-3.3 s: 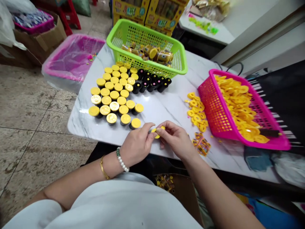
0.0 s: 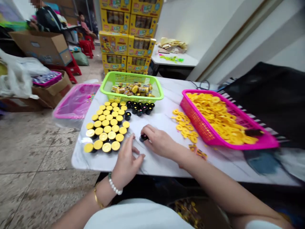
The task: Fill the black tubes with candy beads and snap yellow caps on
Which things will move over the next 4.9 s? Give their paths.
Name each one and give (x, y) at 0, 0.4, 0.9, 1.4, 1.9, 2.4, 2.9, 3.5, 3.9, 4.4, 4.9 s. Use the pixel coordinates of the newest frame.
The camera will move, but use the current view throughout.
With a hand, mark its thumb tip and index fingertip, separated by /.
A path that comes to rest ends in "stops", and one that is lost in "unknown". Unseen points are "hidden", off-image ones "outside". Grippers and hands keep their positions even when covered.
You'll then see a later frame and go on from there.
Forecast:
black tube: (143, 137) (144, 146) (145, 146) (145, 148) (146, 147) (146, 147) (148, 147) (136, 138) (130, 137) stops
yellow cap: hidden (184, 123) (156, 138) (146, 146) (147, 145) (147, 145) (148, 145) (137, 135) (130, 135) stops
black tube: (128, 116) (128, 116) (128, 116) (128, 116) (128, 116) (128, 116) (128, 116) (128, 116) (128, 115) (146, 131) (145, 147)
left hand: (142, 153)/(136, 134) (147, 149)/(147, 142) (147, 151)/(147, 144) (146, 150)/(147, 147) (146, 144)/(150, 152) (148, 149)/(148, 138) (149, 150)/(151, 142) (150, 158)/(149, 149) (150, 157)/(150, 156) (149, 151)/(146, 136) (149, 152)/(147, 144)
right hand: (148, 139)/(141, 136) (179, 126)/(183, 123) (155, 142)/(153, 133) (147, 149)/(144, 144) (146, 149)/(145, 145) (154, 149)/(152, 140) (145, 146)/(147, 141) (133, 137)/(135, 135) (128, 115)/(130, 114) (150, 133)/(146, 128) (176, 125)/(179, 123)

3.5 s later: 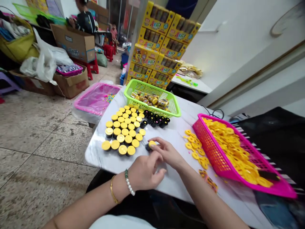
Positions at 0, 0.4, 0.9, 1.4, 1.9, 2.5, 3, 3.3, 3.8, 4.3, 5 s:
black tube: (150, 147) (144, 144) stops
yellow cap: (152, 144) (145, 142) stops
black tube: (143, 124) (144, 122) (161, 143) (155, 158) (156, 159) (157, 159) (158, 159) (160, 160) (161, 163) (162, 161) (161, 163)
yellow cap: hidden hidden hidden (189, 144) (160, 158) (161, 158) (160, 158) (162, 159) (163, 161) (163, 158) (163, 161)
left hand: (163, 171)/(163, 162) (162, 170)/(161, 169) (161, 164)/(160, 147) (160, 164)/(158, 155) (160, 163)/(159, 158) (158, 164)/(158, 160) (162, 157)/(161, 161) (161, 154)/(159, 164) (163, 155)/(161, 166) (162, 163)/(165, 158) (164, 169)/(164, 164)
right hand: (149, 145)/(148, 143) (145, 122)/(147, 122) (165, 146)/(161, 140) (187, 144)/(190, 143) (161, 163)/(158, 154) (160, 162)/(157, 156) (159, 162)/(159, 156) (160, 163)/(158, 155) (161, 159)/(162, 158) (165, 161)/(167, 160) (168, 161)/(167, 160)

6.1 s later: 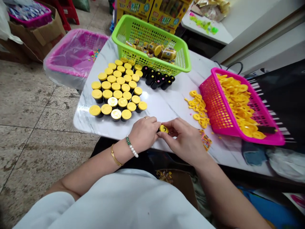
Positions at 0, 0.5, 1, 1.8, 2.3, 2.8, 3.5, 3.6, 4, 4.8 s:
black tube: (141, 108) (141, 108) (141, 108) (141, 108) (141, 108) (141, 108) (141, 108) (145, 100) (145, 103) (143, 104)
yellow cap: (142, 106) (142, 106) (142, 106) (142, 106) (142, 106) (142, 106) (142, 106) (149, 96) (146, 99) (145, 101)
black tube: (161, 130) (162, 134) (162, 133) (160, 133) (139, 119) (139, 115) stops
yellow cap: (163, 128) (164, 133) (163, 132) (162, 131) (141, 117) (141, 111) stops
left hand: (160, 131)/(159, 129) (159, 131)/(157, 131) (161, 136)/(157, 134) (162, 137)/(156, 133) (160, 144)/(162, 136) (157, 127)/(146, 106) (158, 141)/(158, 139) (153, 136)/(153, 132) (154, 133)/(157, 125) (159, 126)/(161, 111)
right hand: (160, 131)/(162, 128) (159, 133)/(166, 133) (160, 134)/(161, 131) (162, 128)/(163, 130) (145, 112)/(145, 113) (175, 87)/(179, 85) (151, 95)/(153, 94) (145, 96)/(147, 95) (149, 103)/(150, 97) (164, 121)/(164, 114)

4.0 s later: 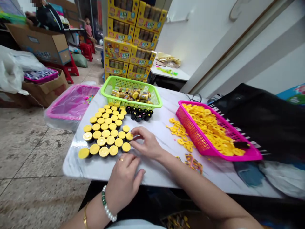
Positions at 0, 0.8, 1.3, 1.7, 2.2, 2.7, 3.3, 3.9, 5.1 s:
black tube: hidden (145, 153) (144, 157) (146, 158) (146, 159) stops
yellow cap: hidden hidden (171, 126) (149, 158) stops
left hand: (141, 168)/(143, 159) (146, 160)/(145, 144) (147, 163)/(145, 154) (148, 162)/(147, 156) (149, 162)/(145, 159) (150, 164)/(147, 160) (151, 158)/(146, 161) (151, 165)/(147, 163) (152, 166)/(151, 155)
right hand: (134, 139)/(133, 134) (149, 155)/(147, 148) (167, 129)/(168, 129) (147, 154)/(149, 155) (146, 152)/(151, 156) (144, 152)/(149, 156) (146, 150)/(151, 157) (148, 158)/(149, 158) (156, 152)/(152, 158)

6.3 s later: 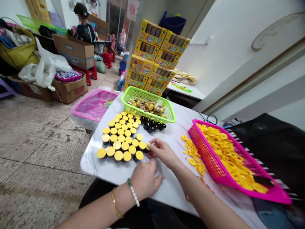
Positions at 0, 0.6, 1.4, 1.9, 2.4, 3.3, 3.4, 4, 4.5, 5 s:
black tube: (148, 149) (146, 143) stops
yellow cap: (149, 146) (147, 140) stops
black tube: hidden (159, 133) (165, 160) (161, 161) (161, 162) (161, 164) stops
yellow cap: hidden hidden hidden hidden (193, 160) (175, 164) (175, 163) (170, 167) (165, 165) (163, 165)
left hand: (162, 175)/(156, 169) (162, 174)/(158, 162) (164, 165)/(167, 157) (161, 166)/(162, 159) (162, 167)/(162, 160) (162, 169)/(159, 163) (162, 169)/(159, 163) (163, 170)/(159, 164) (162, 169)/(159, 166) (160, 169)/(159, 166)
right hand: (147, 143)/(149, 144) (158, 135)/(159, 133) (168, 165)/(169, 164) (179, 161)/(174, 155) (191, 160)/(190, 159) (167, 163)/(167, 160) (171, 164)/(169, 156) (174, 169)/(168, 162) (167, 169)/(164, 161) (165, 168)/(162, 161)

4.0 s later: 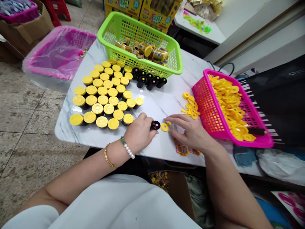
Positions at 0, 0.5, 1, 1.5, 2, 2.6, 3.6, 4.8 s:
black tube: (155, 125) (155, 126) (154, 126) (156, 127) (158, 126) (155, 128) (157, 131) (139, 115)
yellow cap: (164, 127) (159, 126) (157, 126) (158, 124) (160, 123) (157, 125) (159, 130) (141, 112)
left hand: (156, 131)/(153, 125) (155, 130)/(153, 127) (153, 130)/(153, 127) (159, 125)/(160, 128) (160, 122)/(159, 129) (158, 118)/(157, 130) (157, 134)/(160, 130) (162, 156)/(156, 155)
right hand: (169, 128)/(163, 122) (161, 130)/(159, 122) (159, 129)/(156, 123) (160, 129)/(156, 121) (160, 123)/(159, 126) (157, 125)/(160, 123) (163, 122)/(162, 126) (138, 109)/(141, 111)

